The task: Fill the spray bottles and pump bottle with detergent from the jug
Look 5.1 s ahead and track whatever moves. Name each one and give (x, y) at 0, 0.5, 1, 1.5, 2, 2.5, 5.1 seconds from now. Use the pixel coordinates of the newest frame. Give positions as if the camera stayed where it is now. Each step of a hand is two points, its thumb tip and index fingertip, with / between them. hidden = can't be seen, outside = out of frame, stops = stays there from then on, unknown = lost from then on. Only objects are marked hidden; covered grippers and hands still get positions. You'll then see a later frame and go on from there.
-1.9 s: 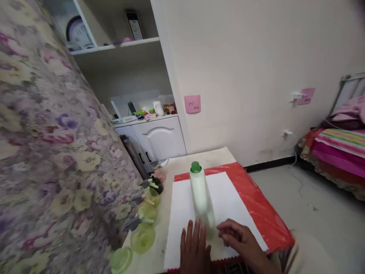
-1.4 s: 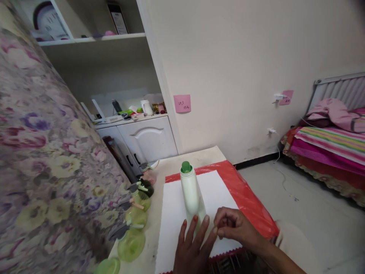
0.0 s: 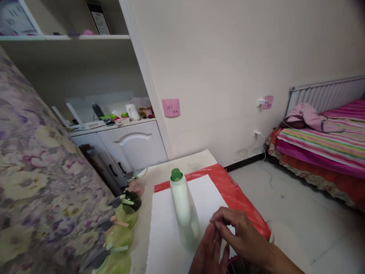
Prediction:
left hand: (203, 240)/(209, 226) (199, 243)/(210, 227) (196, 243)/(211, 227) (195, 246)/(211, 230) (214, 265)/(218, 236) (216, 254)/(225, 242) unknown
right hand: (217, 225)/(213, 229) (220, 225)/(212, 227) (219, 228)/(211, 229) (216, 227)/(213, 232) (220, 232)/(218, 238) (234, 240)/(231, 232) unknown

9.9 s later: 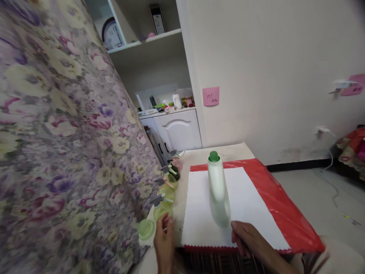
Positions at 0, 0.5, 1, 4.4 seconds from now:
pale green detergent jug: (218, 190) (218, 190) (218, 190) (261, 189)
yellow-green spray bottle body: (163, 212) (165, 213) (221, 249) hidden
grey spray head with green trigger and tube: (158, 201) (158, 200) (207, 219) hidden
left hand: (172, 218)/(168, 214) (162, 205)/(158, 205) (212, 232)/(206, 225) unknown

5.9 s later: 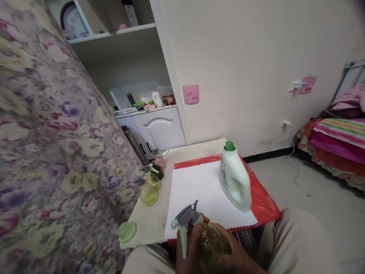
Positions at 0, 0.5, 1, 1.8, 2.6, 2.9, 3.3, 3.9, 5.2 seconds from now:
pale green detergent jug: (234, 179) (234, 179) (234, 179) (234, 179) (234, 179) (234, 179) (233, 179) (233, 180) (241, 191)
yellow-green spray bottle body: (212, 247) (212, 250) (215, 241) (210, 218) (202, 194) stops
grey spray head with green trigger and tube: (186, 216) (171, 207) (152, 194) (172, 188) stops
left hand: (201, 221)/(202, 220) (184, 209)/(184, 204) (164, 195)/(165, 191) (175, 186)/(174, 185) (196, 206)/(191, 197) (202, 205)/(193, 192) (203, 203)/(193, 191) (202, 205)/(193, 193) (201, 187)/(202, 180)
right hand: (222, 270)/(204, 228) (220, 273)/(207, 230) (222, 257)/(211, 225) (215, 227)/(210, 208) (202, 203)/(207, 183) (217, 215)/(217, 199) (243, 188)/(249, 182) (237, 180)/(243, 193) (231, 182)/(244, 189)

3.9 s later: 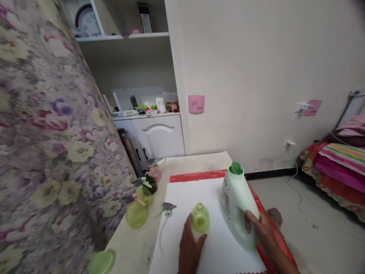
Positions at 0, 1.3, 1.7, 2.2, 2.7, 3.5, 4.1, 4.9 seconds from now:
pale green detergent jug: (240, 208) (253, 230) (256, 226) (257, 223) (256, 220) stops
left hand: (200, 235)/(190, 217) (201, 213)/(202, 203) (202, 212)/(204, 202) (203, 212)/(206, 204) (202, 211)/(206, 203) (203, 211)/(207, 204) stops
right hand: (245, 211)/(252, 230) (242, 217)/(257, 228) (237, 214)/(250, 222) (235, 210)/(248, 216) (232, 208)/(246, 213) stops

